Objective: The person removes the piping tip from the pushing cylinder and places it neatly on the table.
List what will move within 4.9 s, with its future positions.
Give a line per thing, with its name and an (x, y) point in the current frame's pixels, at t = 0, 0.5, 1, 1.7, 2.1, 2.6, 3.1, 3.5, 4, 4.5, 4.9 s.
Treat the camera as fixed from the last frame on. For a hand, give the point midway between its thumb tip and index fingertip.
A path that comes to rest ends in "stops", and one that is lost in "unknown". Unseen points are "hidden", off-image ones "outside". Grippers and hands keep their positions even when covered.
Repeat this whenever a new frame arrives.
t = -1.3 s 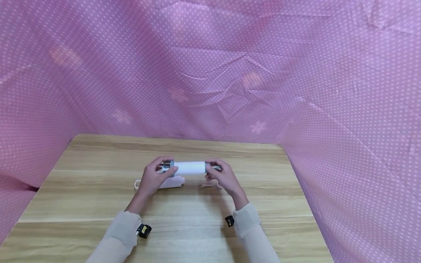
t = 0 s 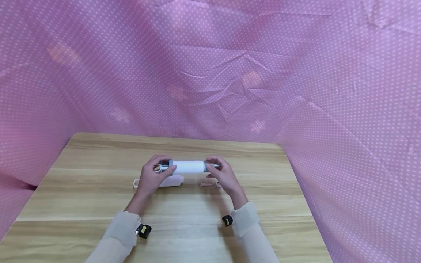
white piping cylinder with blue collar: (183, 167) (180, 165) (182, 167) (183, 168) (183, 169) (180, 166) (175, 160) (171, 158) stops
left hand: (171, 162) (169, 161) (170, 163) (170, 165) (170, 165) (168, 163) (164, 157) (161, 154) stops

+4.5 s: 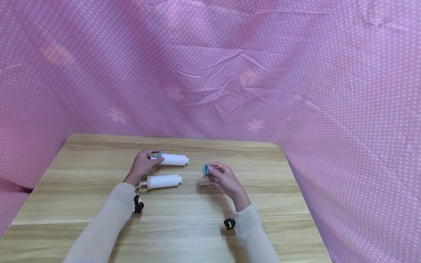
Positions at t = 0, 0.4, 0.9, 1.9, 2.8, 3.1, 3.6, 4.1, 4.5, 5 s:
blue screw ring: (206, 170) (206, 170) (207, 171) (204, 169) (200, 167) (195, 170) (193, 169) stops
left hand: (160, 154) (159, 154) (159, 156) (155, 150) (180, 163) (188, 166) (191, 169) (190, 169) stops
right hand: (204, 167) (204, 167) (205, 169) (202, 167) (198, 165) (194, 168) (191, 169) (193, 170) (195, 171) (199, 169)

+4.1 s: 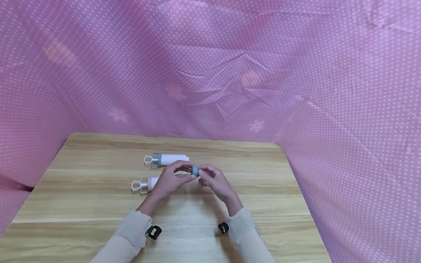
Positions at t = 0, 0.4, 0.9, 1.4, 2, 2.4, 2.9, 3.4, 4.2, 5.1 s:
long blue piping tip: hidden (199, 170) (199, 171) (200, 170) (198, 172) (193, 172) stops

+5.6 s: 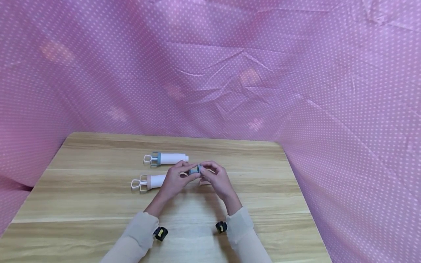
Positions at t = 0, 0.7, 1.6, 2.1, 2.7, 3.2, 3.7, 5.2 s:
blue screw ring: (200, 169) (202, 169) (212, 166) (216, 163) stops
long blue piping tip: (194, 171) (196, 171) (203, 167) (206, 162) (209, 164) (209, 161) stops
left hand: (196, 169) (196, 168) (197, 165) (199, 161) stops
right hand: (197, 167) (200, 167) (208, 165) (212, 163) stops

